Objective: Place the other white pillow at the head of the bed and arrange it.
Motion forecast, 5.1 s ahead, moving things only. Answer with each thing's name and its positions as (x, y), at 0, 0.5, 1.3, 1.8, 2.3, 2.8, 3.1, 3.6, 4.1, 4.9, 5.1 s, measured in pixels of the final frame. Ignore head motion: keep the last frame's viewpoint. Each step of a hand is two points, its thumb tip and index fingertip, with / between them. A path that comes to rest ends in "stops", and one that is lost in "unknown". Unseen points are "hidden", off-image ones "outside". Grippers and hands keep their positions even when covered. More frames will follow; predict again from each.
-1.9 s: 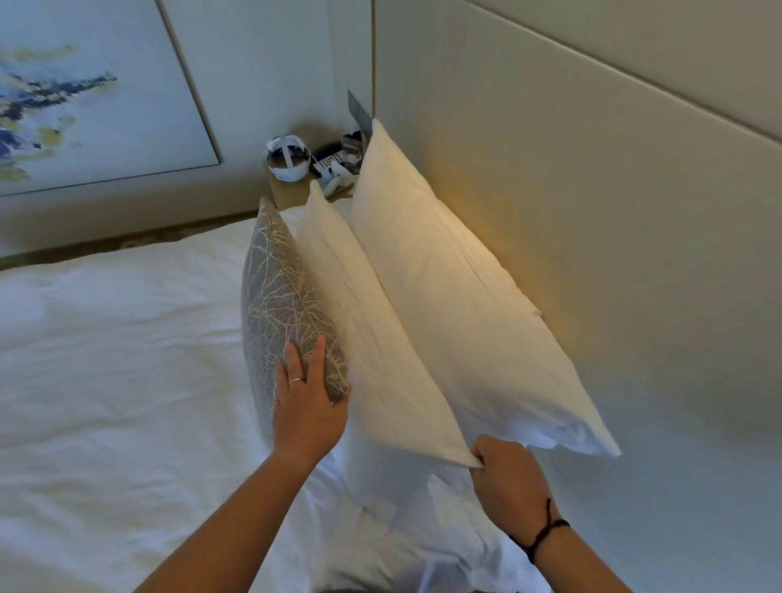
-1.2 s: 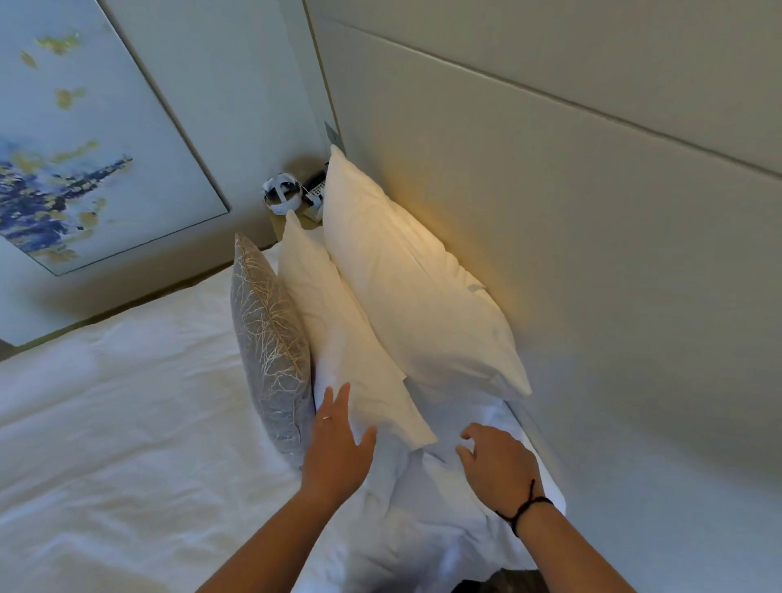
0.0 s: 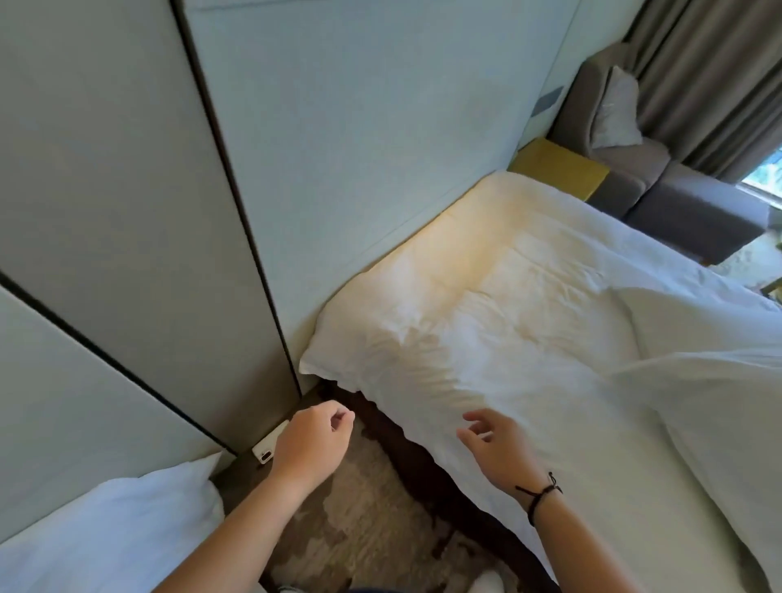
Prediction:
large white pillow: (727, 440) (727, 440) (727, 440) outside outside outside outside outside outside (584, 264) (554, 263)
left hand: (350, 411)/(352, 425) (625, 421)/(620, 436) (769, 426)/(772, 433) (779, 416)/(770, 401) outside outside outside outside (754, 332)/(764, 328) (637, 190)/(585, 202) (580, 241)/(551, 246)
right hand: (458, 427)/(460, 418) (684, 453)/(681, 447) outside outside outside outside outside outside outside (622, 198)/(621, 196) (597, 224)/(596, 225)

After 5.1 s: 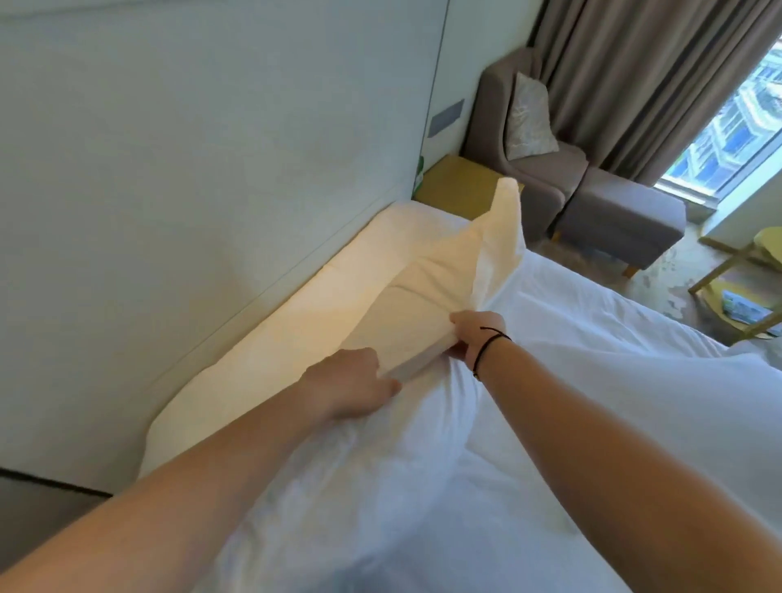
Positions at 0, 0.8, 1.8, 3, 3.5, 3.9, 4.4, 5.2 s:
large white pillow: (385, 397) (371, 407) (329, 269) (319, 264) (311, 269) stops
smaller white pillow: (684, 422) (684, 422) (684, 422) (684, 422) (684, 422) (679, 422) (691, 419) (655, 445)
left hand: (402, 379)/(372, 379) (378, 434)/(319, 419) (250, 144)/(238, 176) (265, 273)/(245, 239) (437, 394)/(435, 383) (478, 427)/(478, 415) (500, 442)/(499, 430) (478, 411)/(472, 403)
right hand: (450, 322)/(450, 322) (409, 400)/(380, 344) (337, 131)/(357, 143) (278, 261)/(301, 258) (487, 460)/(508, 464) (589, 479)/(603, 507) (608, 487)/(617, 501) (527, 417)/(526, 402)

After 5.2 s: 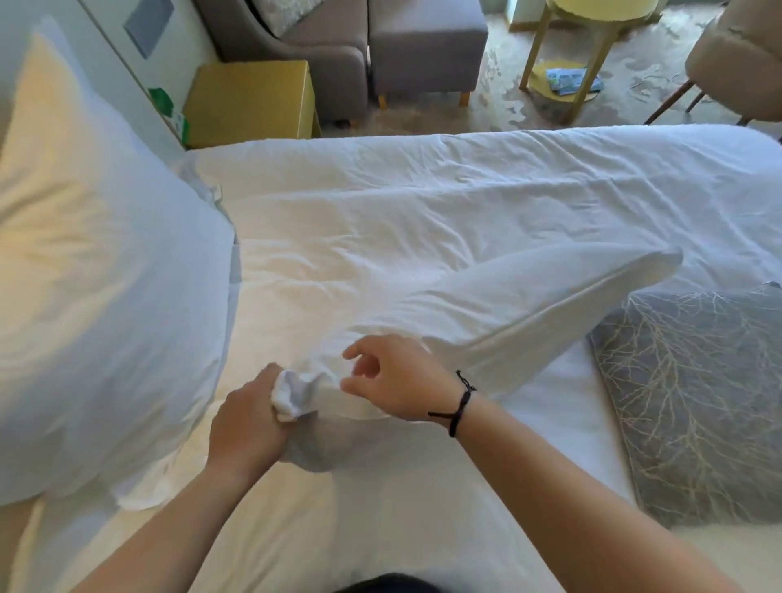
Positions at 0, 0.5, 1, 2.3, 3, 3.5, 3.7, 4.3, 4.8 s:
smaller white pillow: (477, 330) (449, 325) (435, 329) (322, 338) (343, 310) (291, 302) (291, 296) (245, 324) (245, 324)
left hand: (298, 404)/(288, 399) (237, 437)/(253, 414) (183, 329)/(200, 303) (118, 462)/(106, 465) (163, 430)/(153, 458) (113, 412)/(121, 432) (127, 414)/(112, 440) (306, 414)/(305, 386) (467, 441)/(471, 417)
right hand: (343, 382)/(343, 357) (444, 355)/(434, 310) (424, 295)/(440, 292) (168, 361)/(154, 360) (208, 270)/(225, 265) (150, 318)/(158, 272) (170, 353)/(214, 309) (323, 420)/(348, 402) (623, 481)/(686, 461)

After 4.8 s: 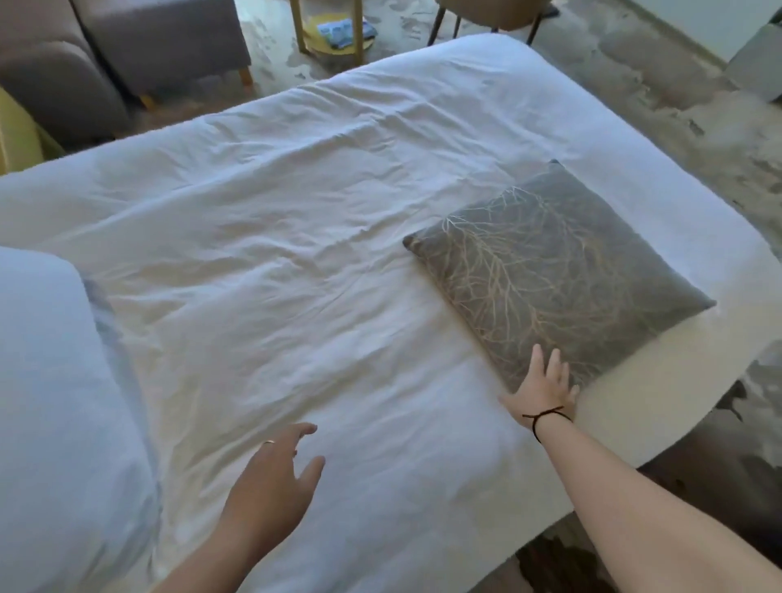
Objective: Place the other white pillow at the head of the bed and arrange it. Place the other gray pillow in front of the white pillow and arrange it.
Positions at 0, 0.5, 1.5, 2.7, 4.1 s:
gray branch-patterned pillow: (550, 275) (550, 275) (222, 494) outside outside
left hand: (321, 460)/(318, 428) (303, 486)/(301, 460) outside outside unknown
right hand: (501, 397)/(540, 349) (538, 377)/(538, 341) outside outside outside

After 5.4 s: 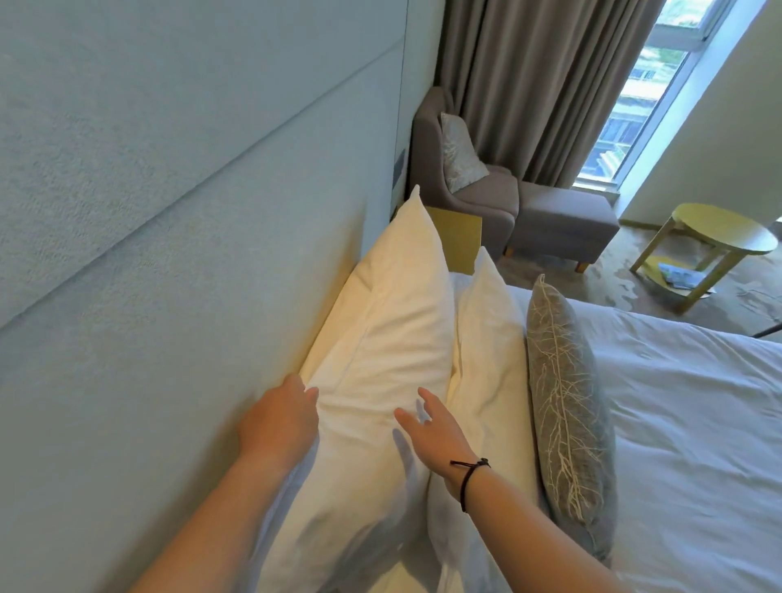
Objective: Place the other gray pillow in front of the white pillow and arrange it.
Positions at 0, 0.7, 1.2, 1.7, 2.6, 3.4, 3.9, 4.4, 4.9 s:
large white pillow: (373, 391) (377, 373) (367, 371) (356, 393) (357, 403) (359, 396) (358, 403) (354, 410) (343, 421)
smaller white pillow: (489, 403) (489, 403) (489, 403) (489, 403) (489, 403) (489, 403) (489, 403) (489, 403) (470, 419)
left hand: (309, 383)/(298, 402) (383, 265)/(387, 260) (352, 282)/(345, 282) (272, 548)/(214, 518) (215, 556)/outside (303, 542)/(263, 572) (273, 529)/(230, 575) (239, 517)/(213, 554) (494, 550)/(466, 539)
right hand: (396, 405)/(419, 383) (410, 394)/(430, 377) (380, 418)/(405, 387) (364, 462)/(393, 416) (355, 484)/(381, 425) (367, 496)/(389, 433) (360, 493)/(383, 429) (404, 517)/(417, 458) (488, 552)/(502, 504)

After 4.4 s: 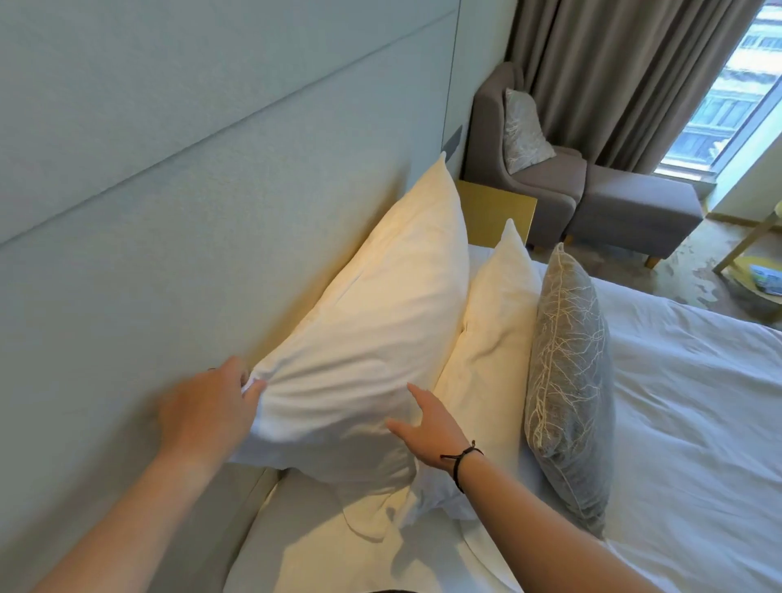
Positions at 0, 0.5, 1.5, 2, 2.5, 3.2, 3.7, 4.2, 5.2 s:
smaller white pillow: (483, 367) (474, 373) (468, 391) (467, 403) (472, 407) (469, 401) (466, 410) (460, 413) (466, 368)
left hand: (256, 378)/(234, 394) (464, 463)/(444, 457) (448, 433)/(429, 449) (419, 441)/(419, 460) (423, 431)/(417, 439) (430, 451)/(415, 457) (406, 431)/(397, 443) (387, 462)/(370, 479) (494, 263)/(487, 250)
right hand: (387, 418)/(410, 382) (460, 466)/(485, 438) (468, 423)/(456, 405) (501, 341)/(465, 328) (503, 319)/(478, 320) (490, 310)/(487, 316) (475, 324)/(475, 319) (451, 335)/(454, 338) (466, 368)/(479, 341)

